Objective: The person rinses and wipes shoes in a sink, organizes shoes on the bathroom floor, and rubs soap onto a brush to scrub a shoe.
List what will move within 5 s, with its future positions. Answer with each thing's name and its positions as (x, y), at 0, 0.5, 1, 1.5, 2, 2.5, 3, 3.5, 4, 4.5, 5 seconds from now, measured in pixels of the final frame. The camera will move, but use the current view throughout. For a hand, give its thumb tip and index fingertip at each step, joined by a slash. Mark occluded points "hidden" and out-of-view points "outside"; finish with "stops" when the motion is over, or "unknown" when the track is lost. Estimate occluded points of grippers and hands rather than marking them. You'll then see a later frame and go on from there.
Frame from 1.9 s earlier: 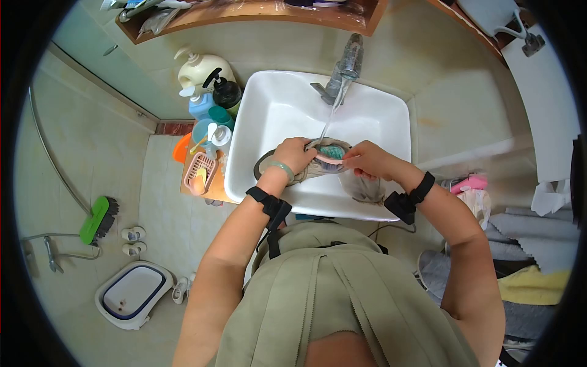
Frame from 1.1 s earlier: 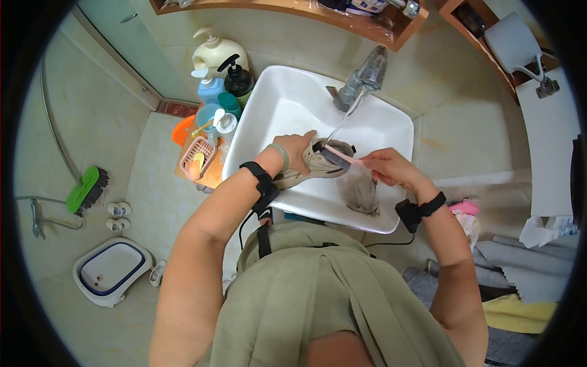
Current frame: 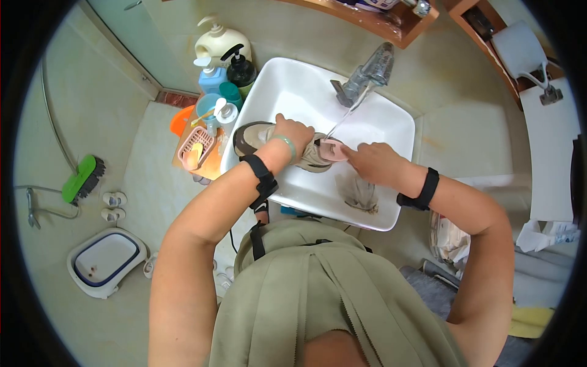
pink scrub brush: (338, 150) (334, 154) (328, 162) (337, 144) (378, 138) (379, 160) (360, 167) (313, 156) (250, 155) (183, 162) (188, 161)
left hand: (293, 153)/(302, 136) (292, 154)/(304, 137) (291, 152)/(302, 138) (291, 155)/(303, 139) (292, 159)/(309, 128) (217, 145)/(216, 129) (193, 157)/(180, 167) (190, 160)/(187, 166) (195, 158)/(172, 156) (203, 164)/(166, 152) (198, 159)/(174, 151)
right hand: (356, 157)/(344, 145) (357, 162)/(345, 154) (340, 164)/(329, 167) (366, 140)/(350, 136) (400, 158)/(395, 149) (392, 182)/(391, 166) (369, 195)/(368, 185) (329, 183)/(330, 167) (272, 179)/(273, 164) (197, 174)/(194, 159) (207, 183)/(194, 161)

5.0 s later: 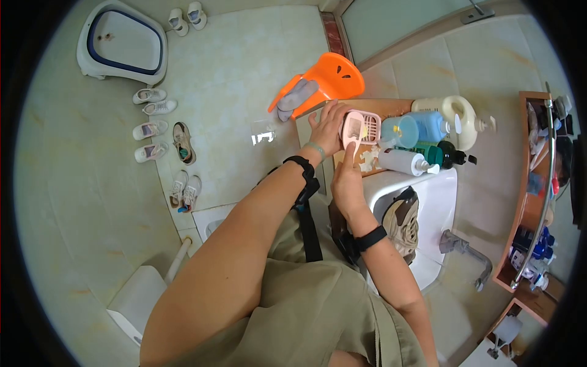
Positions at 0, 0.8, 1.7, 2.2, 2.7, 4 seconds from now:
pink scrub brush: (352, 134) (353, 132) (366, 127) (386, 136) (369, 131) (368, 133)
left hand: (351, 138)/(350, 107) (352, 142)/(349, 107) (355, 142)/(347, 106) (363, 136)/(361, 119) (361, 136)/(357, 109) (359, 136)/(355, 109)
right hand: (339, 167)/(357, 143) (343, 165)/(358, 140) (354, 157)/(368, 135) (378, 164)/(388, 147) (356, 153)/(369, 135) (370, 146)/(368, 135)

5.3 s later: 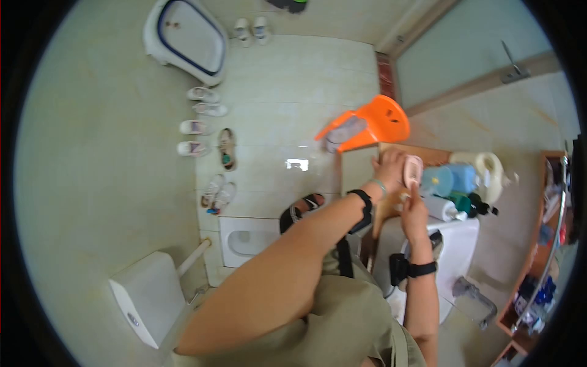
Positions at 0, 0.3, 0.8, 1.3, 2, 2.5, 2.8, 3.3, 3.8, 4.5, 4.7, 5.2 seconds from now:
beige sneaker: (435, 244) (435, 244) (435, 244) (435, 244) (435, 244) (435, 244) (435, 244) (435, 244) (435, 244) (435, 244) (435, 244) (419, 259)
pink scrub brush: (413, 175) (413, 173) (411, 180) (412, 176) (409, 178) (413, 180) (418, 191) (424, 321) (418, 346) (419, 345) (421, 342) (425, 340)
left hand: (403, 178)/(404, 154) (401, 191)/(406, 155) (400, 183)/(404, 157) (404, 186)/(404, 160) (403, 179)/(404, 153) (402, 181)/(405, 152) (400, 181)/(405, 155) (461, 202)/(460, 195) (452, 288)/(447, 293) (466, 286)/(458, 288) (456, 298)/(446, 299) (411, 302)/(410, 291)
right hand: (406, 196)/(414, 180) (407, 194)/(414, 179) (402, 200)/(412, 185) (406, 197)/(412, 183) (403, 198)/(408, 183) (404, 199)/(412, 188) (417, 213)/(418, 202) (419, 350)/(422, 330) outside/(410, 352) (403, 364)/(409, 350) (405, 362)/(411, 348) (409, 359)/(416, 345)

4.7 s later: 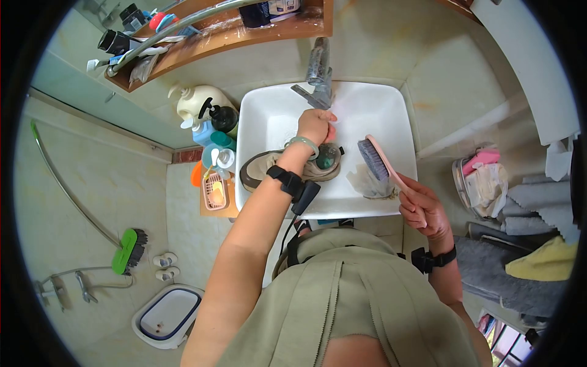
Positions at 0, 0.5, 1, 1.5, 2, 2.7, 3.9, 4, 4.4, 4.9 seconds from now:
beige sneaker: (289, 165) (288, 167) (288, 166) (318, 172) (338, 164) (349, 162) (346, 157) (350, 155) (350, 142) (359, 154)
pink scrub brush: (381, 163) (380, 154) (380, 162) (381, 143) (399, 142) (403, 149) (386, 140) (391, 132) (363, 158) (391, 108)
left hand: (327, 107)/(332, 119) (345, 164)/(333, 165) (315, 174)/(312, 166) (333, 156)/(324, 150) (326, 118)/(337, 128) (323, 114)/(337, 125) (335, 127)/(347, 138) (331, 123)/(348, 136) (322, 119)/(347, 126) (330, 126)/(355, 135)
right hand: (410, 190)/(395, 173) (407, 181)/(392, 164) (408, 185)/(396, 177) (411, 166)/(408, 172) (421, 171)/(408, 158) (426, 179)/(412, 163) (396, 163)/(396, 150) (400, 158)/(405, 138) (377, 186)/(383, 159) (398, 154)/(403, 125)

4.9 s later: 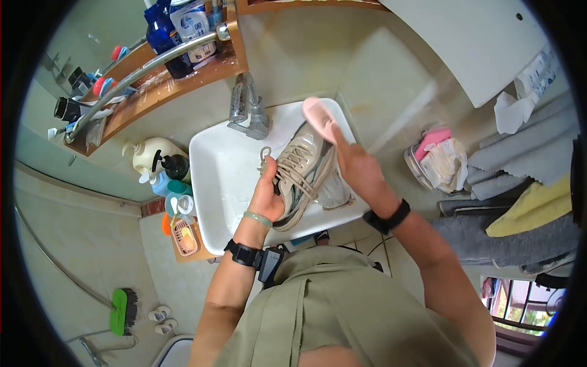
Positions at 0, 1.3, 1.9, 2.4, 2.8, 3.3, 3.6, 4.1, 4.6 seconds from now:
beige sneaker: (303, 172) (287, 154) (283, 157) (285, 160) (285, 160) (284, 146) (286, 153) (286, 148) (291, 148)
pink scrub brush: (322, 121) (294, 188) (296, 132) (297, 132) (303, 107) (274, 166) (286, 142) (280, 185) (278, 165)
left hand: (268, 154)/(295, 156) (245, 145)/(277, 143) (248, 152)/(275, 143) (257, 160)/(274, 152) (253, 153)/(275, 147) (251, 149)/(268, 142) (251, 147)/(274, 142) stops
right hand: (339, 162)/(336, 134) (332, 205)/(315, 181) (322, 166)/(318, 136) (326, 166)/(315, 139) (323, 147)/(322, 116) (306, 193)/(297, 162) (313, 182)/(301, 153) (316, 210)/(300, 182) (310, 194)/(294, 169)

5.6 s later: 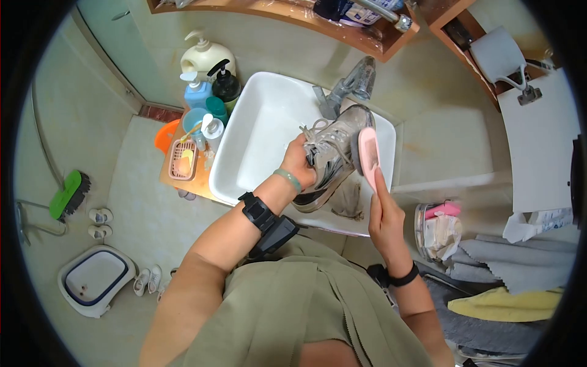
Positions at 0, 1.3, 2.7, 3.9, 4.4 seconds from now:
beige sneaker: (334, 156) (342, 158) (309, 156) (300, 149) (309, 147)
pink scrub brush: (367, 158) (386, 131) (372, 145) (330, 149) (344, 144)
left hand: (313, 129)/(332, 127) (341, 142)/(352, 138) (334, 189)/(333, 176) (320, 172)/(325, 163) (318, 174)/(328, 167)
right hand: (372, 193)/(378, 166) (389, 170)/(394, 152) (384, 167)/(384, 152) (356, 175)/(357, 155) (359, 178)/(359, 153)

